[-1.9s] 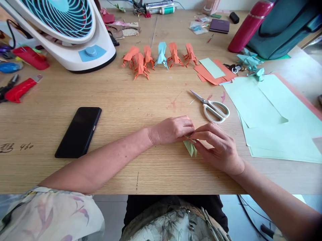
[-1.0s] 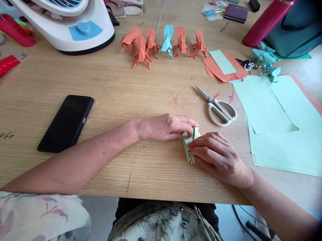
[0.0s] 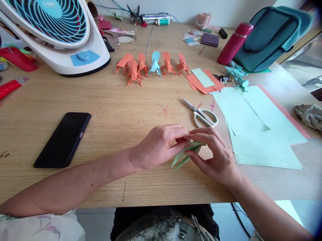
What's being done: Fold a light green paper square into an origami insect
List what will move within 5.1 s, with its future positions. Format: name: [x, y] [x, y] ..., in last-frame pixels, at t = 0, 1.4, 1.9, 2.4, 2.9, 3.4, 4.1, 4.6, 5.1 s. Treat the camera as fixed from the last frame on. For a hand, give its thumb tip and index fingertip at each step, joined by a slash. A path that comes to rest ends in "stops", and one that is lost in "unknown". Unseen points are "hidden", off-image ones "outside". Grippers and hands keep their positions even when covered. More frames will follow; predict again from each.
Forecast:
folded light green origami paper: [186, 152] [195, 128] [197, 126] [192, 127] [189, 130] [190, 130] [187, 127] [194, 136] [189, 140]
left hand: [190, 144]/[189, 145] [179, 133]/[195, 132] [179, 133]/[189, 129] [185, 138]/[188, 138] [184, 136]/[188, 136] [186, 137]/[194, 138] [187, 139]/[197, 140] stops
right hand: [189, 149]/[189, 139] [195, 138]/[196, 130] [199, 137]/[198, 129] [197, 139]/[194, 130] [193, 140]/[191, 132] [193, 140]/[192, 130] [195, 140]/[192, 129] [192, 139]/[190, 133] [193, 139]/[189, 135]

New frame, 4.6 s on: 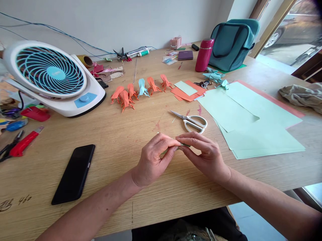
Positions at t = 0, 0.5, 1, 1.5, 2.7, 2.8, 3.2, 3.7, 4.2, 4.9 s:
folded light green origami paper: [182, 145] [178, 149] [179, 146] [181, 145] [180, 150] [180, 150] [180, 154] [178, 153] [176, 151] [177, 150]
left hand: [175, 147]/[182, 146] [175, 146]/[183, 147] [171, 141]/[171, 141] [171, 142]/[170, 143] [174, 145]/[176, 145] [174, 145]/[177, 145] [177, 148]/[178, 149] [176, 147]/[176, 150] [174, 145]/[174, 149] [177, 146]/[178, 147]
right hand: [181, 147]/[176, 142] [182, 147]/[176, 145] [186, 144]/[182, 144] [189, 139]/[185, 140] [185, 145]/[182, 145] [185, 146]/[182, 147] [182, 148]/[182, 151] stops

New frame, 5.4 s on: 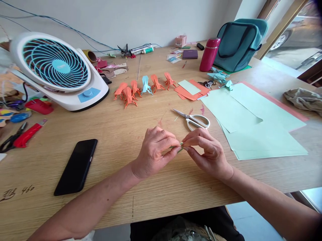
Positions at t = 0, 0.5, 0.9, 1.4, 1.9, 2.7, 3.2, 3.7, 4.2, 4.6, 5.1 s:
folded light green origami paper: [181, 147] [179, 146] [180, 145] [185, 143] [192, 131] [188, 127] [186, 130] [184, 134] [175, 145] [172, 142] [169, 140]
left hand: [179, 145]/[179, 148] [176, 142]/[174, 144] [175, 140]/[172, 142] [174, 141]/[174, 140] [173, 138]/[170, 145] [184, 147]/[182, 151] [186, 148]/[181, 152] [182, 141]/[177, 134] [179, 137]/[172, 142] [174, 132]/[169, 135] [172, 130]/[166, 134]
right hand: [187, 146]/[185, 149] [191, 141]/[189, 144] [192, 141]/[191, 143] [195, 137]/[195, 139] [201, 130]/[206, 114] [184, 139]/[190, 145] [180, 147]/[182, 147] [175, 150]/[186, 154] [175, 160]/[182, 163] [173, 158]/[183, 166] [175, 150]/[176, 163]

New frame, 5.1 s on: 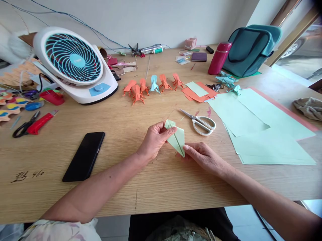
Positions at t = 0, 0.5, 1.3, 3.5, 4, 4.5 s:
folded light green origami paper: [176, 138] [177, 138] [178, 140] [169, 133] stops
left hand: [180, 127]/[173, 132] [182, 131]/[174, 135] [184, 133]/[177, 140] [173, 126]/[167, 133] [175, 128]/[167, 135] [175, 129]/[170, 135]
right hand: [181, 147]/[180, 161] [178, 153]/[184, 164] [178, 155]/[184, 163] unknown

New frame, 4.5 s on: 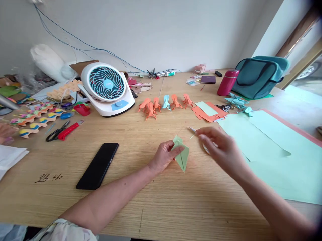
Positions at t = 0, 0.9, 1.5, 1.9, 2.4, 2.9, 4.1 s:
folded light green origami paper: [181, 153] [181, 160] [180, 161] [181, 156] [179, 152] [175, 146] [186, 136]
left hand: [186, 147]/[180, 152] [187, 148]/[178, 154] [185, 148]/[176, 154] [184, 143]/[177, 151] [181, 139]/[176, 148] [176, 134]/[171, 142] [189, 148]/[181, 155]
right hand: [201, 137]/[197, 136] [185, 152]/[195, 161] [184, 151]/[193, 163] [176, 159]/[185, 172] [178, 158]/[177, 173] [178, 159]/[178, 176] [183, 153]/[182, 167]

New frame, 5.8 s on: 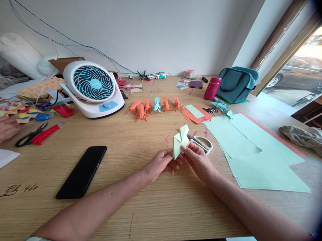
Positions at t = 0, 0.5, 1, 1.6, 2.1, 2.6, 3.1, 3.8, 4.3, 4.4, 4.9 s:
folded light green origami paper: [180, 141] [175, 146] [176, 147] [177, 153] [180, 149] [180, 150] [177, 157] [178, 158] [179, 152] stops
left hand: [181, 152]/[182, 159] [171, 141]/[170, 152] [177, 149]/[170, 154] [178, 154]/[174, 155] [174, 150]/[172, 151] [175, 150]/[171, 151] [176, 152]/[172, 157] [175, 150]/[171, 157] [172, 148]/[172, 151] [172, 146]/[172, 150] [171, 146]/[169, 151]
right hand: [182, 146]/[184, 153] [176, 150]/[182, 155] [172, 156]/[178, 152] [177, 151]/[181, 152] [179, 148]/[183, 149] [181, 146]/[183, 146] [175, 152]/[178, 155] [180, 146]/[182, 153] [183, 144]/[184, 150] [181, 145]/[181, 151] [181, 145]/[184, 153]

